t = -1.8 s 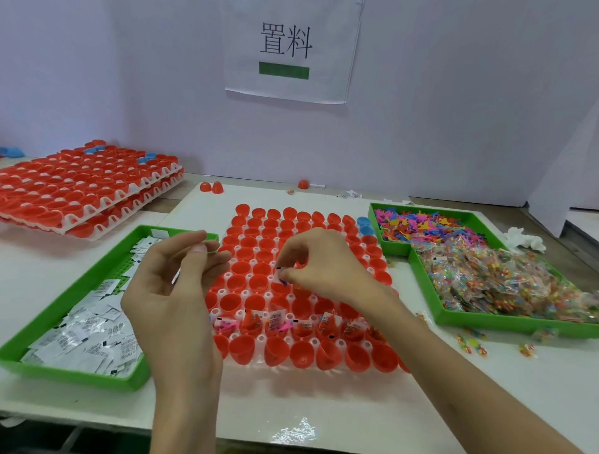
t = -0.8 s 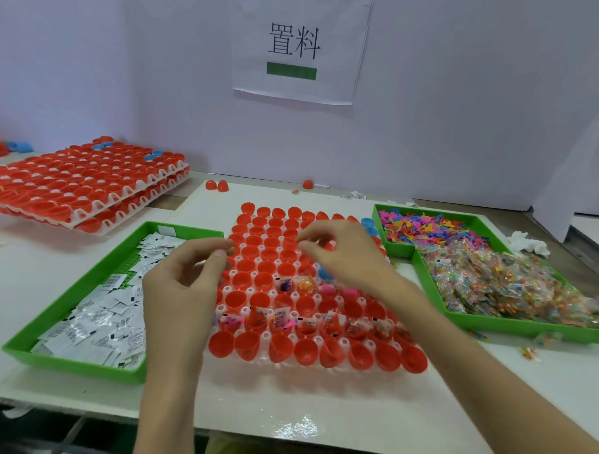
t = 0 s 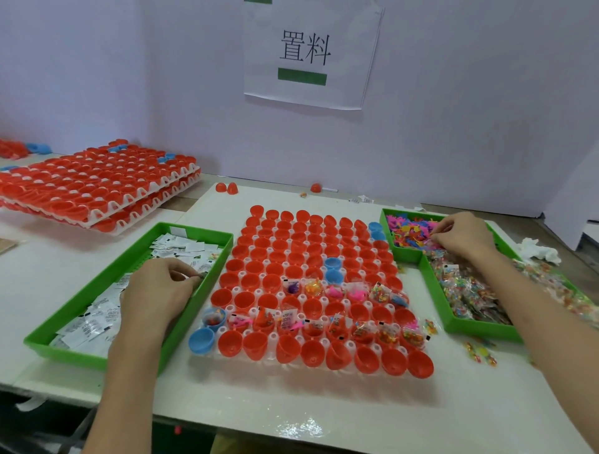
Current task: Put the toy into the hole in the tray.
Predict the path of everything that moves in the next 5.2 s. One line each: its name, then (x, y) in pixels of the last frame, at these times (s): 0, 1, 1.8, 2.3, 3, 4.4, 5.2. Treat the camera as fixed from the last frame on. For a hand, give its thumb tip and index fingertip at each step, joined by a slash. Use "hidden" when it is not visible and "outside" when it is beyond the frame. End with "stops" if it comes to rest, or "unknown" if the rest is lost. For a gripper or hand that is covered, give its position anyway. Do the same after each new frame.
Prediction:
white paper strip: hidden (309, 223) (379, 262) (377, 264) (401, 271) (376, 255) (278, 249)
small red-orange toy: hidden (392, 217) (381, 262) (379, 263) (404, 269) (387, 257) hidden
clear candy packet: hidden hidden hidden (459, 297) (420, 263) (384, 260) (280, 252)
left hand: (200, 277)/(200, 280) (310, 223)/(305, 215) (383, 274)/(385, 256) (382, 276)/(374, 258) (409, 285)/(404, 265) (385, 266)/(380, 244) (266, 259)/(258, 223)
right hand: (431, 237)/(428, 237) (400, 206)/(394, 195) (390, 260)/(386, 242) (453, 301)/(452, 296) (428, 264)/(428, 256) (388, 265)/(386, 252) (279, 250)/(277, 247)

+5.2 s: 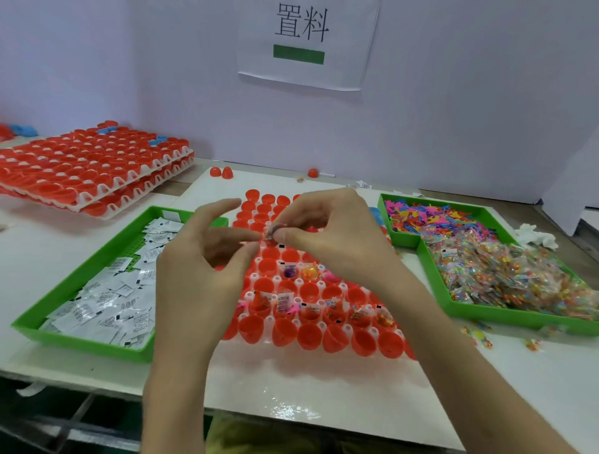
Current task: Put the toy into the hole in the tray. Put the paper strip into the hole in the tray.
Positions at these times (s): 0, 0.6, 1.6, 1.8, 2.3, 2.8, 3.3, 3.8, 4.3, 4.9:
white paper strip: (273, 231) (263, 257) (265, 265) stops
clear candy packet: (275, 234) (264, 259) (265, 266) stops
white paper strip: hidden hidden hidden hidden hidden hidden hidden hidden (172, 249) (157, 223)
small red-orange toy: hidden hidden hidden hidden hidden (425, 208) (432, 209) (415, 201) (390, 199) (390, 203)
left hand: (261, 241)/(252, 203) (194, 225)/(193, 206) (188, 233)/(194, 221) (175, 265)/(174, 247) (179, 258)/(172, 259) (180, 240)/(165, 247) (179, 231)/(158, 240) (181, 244)/(178, 236) (182, 247)/(180, 245) (154, 222)/(148, 199)
right hand: (274, 232)/(272, 229) (260, 249)/(258, 245) (273, 243)/(273, 234) (394, 201)/(389, 199) (416, 217)/(417, 217) (432, 207)/(431, 206) (439, 210)/(439, 206) (424, 200)/(424, 195) (396, 197)/(397, 189) (392, 206)/(394, 195)

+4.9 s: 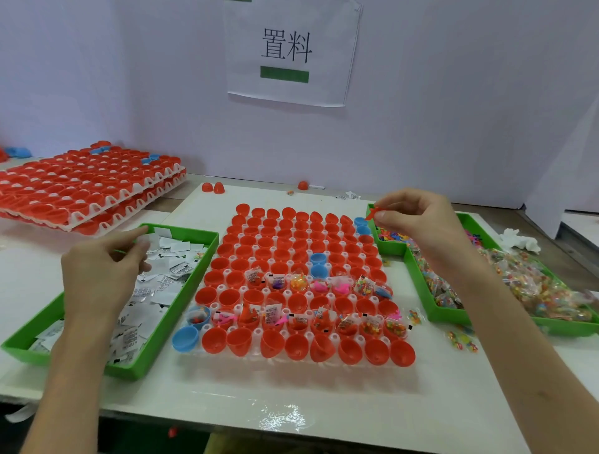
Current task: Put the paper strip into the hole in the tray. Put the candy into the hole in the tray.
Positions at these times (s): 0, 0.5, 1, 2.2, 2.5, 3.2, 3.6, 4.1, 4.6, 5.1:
white paper strip: (148, 241) (209, 210) (351, 234) (349, 256) (351, 255) (358, 264) (359, 262) (361, 264) (362, 265) (312, 251)
small red-orange toy: (373, 214) (360, 205) (375, 232) (359, 258) (355, 259) (363, 267) (364, 265) (378, 263) (373, 266) (325, 244)
clear candy packet: hidden hidden hidden hidden (454, 285) (481, 273) (459, 252) (383, 244) (379, 257) (329, 238)
left hand: (144, 239)/(139, 217) (200, 208)/(202, 204) (355, 235)/(355, 227) (356, 270)/(354, 253) (353, 270)/(350, 252) (362, 278)/(359, 256) (363, 276)/(360, 256) (379, 269)/(367, 225) (373, 273)/(369, 257) (329, 252)/(320, 244)
right hand: (374, 217)/(375, 206) (363, 195)/(363, 187) (389, 237)/(389, 218) (465, 247)/(465, 245) (457, 290)/(456, 274) (474, 274)/(489, 264) (459, 255)/(472, 240) (395, 254)/(400, 225) (385, 270)/(386, 231) (326, 246)/(327, 225)

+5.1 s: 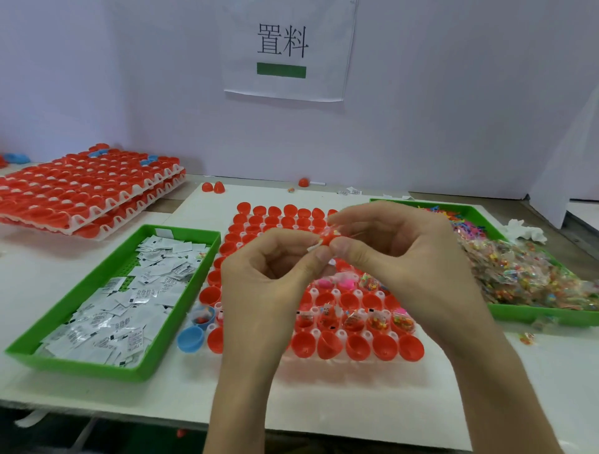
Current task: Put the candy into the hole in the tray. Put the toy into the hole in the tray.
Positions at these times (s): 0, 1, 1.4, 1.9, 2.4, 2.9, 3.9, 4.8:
white paper strip: (315, 246) hidden hidden hidden (239, 272) stops
small red-orange toy: (328, 239) hidden hidden hidden (238, 275) stops
clear candy packet: (332, 232) (238, 275) hidden hidden hidden hidden hidden hidden
left hand: (333, 246)/(324, 239) (178, 298)/(182, 286) (176, 297)/(181, 284) (175, 297)/(181, 284) (161, 284)/(177, 272) (166, 266)/(167, 268) (166, 263)/(160, 269) (157, 263)/(155, 260)
right hand: (330, 240)/(330, 218) (237, 268)/(228, 267) (233, 265)/(234, 271) (225, 270)/(224, 263) (400, 208)/(394, 206) (416, 227)/(418, 234) (418, 209)/(421, 209) (418, 228)/(417, 226)

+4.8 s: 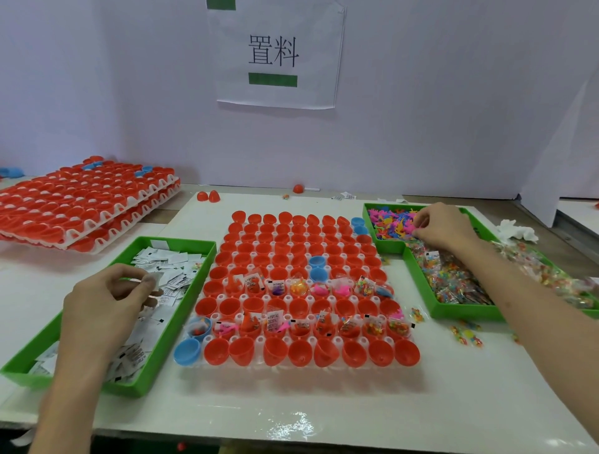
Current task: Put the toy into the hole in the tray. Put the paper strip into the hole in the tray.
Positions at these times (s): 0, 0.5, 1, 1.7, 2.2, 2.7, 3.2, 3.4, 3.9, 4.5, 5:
white paper strip: (153, 279) (211, 228) (366, 256) (361, 262) (363, 264) (359, 256) (354, 254) (343, 254) (234, 248) (212, 285) (210, 289)
small pink toy: (411, 227) (378, 195) (365, 257) (370, 269) (370, 271) (369, 266) (355, 264) (342, 264) (234, 252) (211, 288) (210, 288)
clear candy packet: hidden hidden hidden (447, 283) (458, 255) (373, 278) (362, 275) (349, 270) (237, 254) hidden hidden
left hand: (154, 276)/(151, 273) (215, 224)/(215, 224) (357, 255)/(374, 242) (358, 270)/(364, 262) (361, 271)/(365, 265) (361, 265)/(355, 256) (362, 264)/(351, 238) (351, 268)/(346, 244) (199, 253)/(180, 231) (139, 275)/(143, 259) (140, 277)/(147, 266)
right hand: (412, 232)/(411, 229) (382, 193)/(382, 190) (374, 255)/(377, 242) (444, 278)/(449, 278) (467, 259)/(457, 245) (389, 247)/(367, 238) (372, 258)/(362, 239) (357, 257)/(351, 240) (232, 241)/(233, 234) (211, 271)/(207, 272) (209, 277)/(199, 272)

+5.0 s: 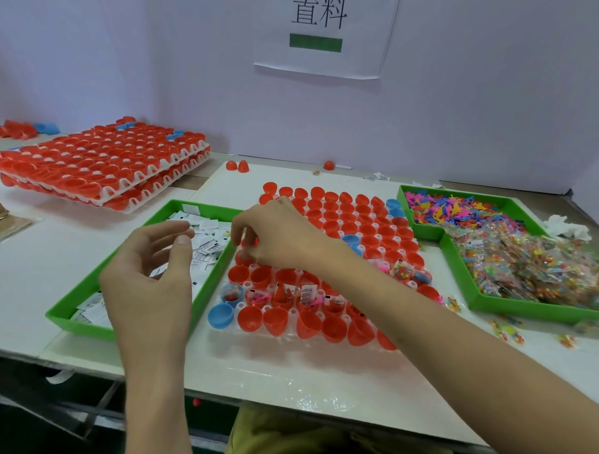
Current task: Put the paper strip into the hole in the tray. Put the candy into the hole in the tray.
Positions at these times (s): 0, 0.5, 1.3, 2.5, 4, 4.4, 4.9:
white paper strip: hidden hidden (207, 260) (222, 206) (419, 227) (411, 229) (420, 241)
small blue toy: hidden hidden hidden (474, 199) (427, 224) (416, 227) (426, 239)
clear candy packet: hidden hidden hidden hidden hidden (491, 272) (526, 238)
left hand: (181, 236)/(190, 225) (181, 244)/(195, 235) (205, 266)/(207, 265) (224, 202)/(219, 190) (422, 233)/(428, 206) (414, 238)/(418, 222) (429, 249)/(425, 228)
right hand: (243, 245)/(233, 239) (249, 206)/(246, 211) (455, 207)/(460, 208) (474, 210)/(470, 195) (474, 207)/(460, 205) (487, 274)/(486, 258) (522, 247)/(536, 229)

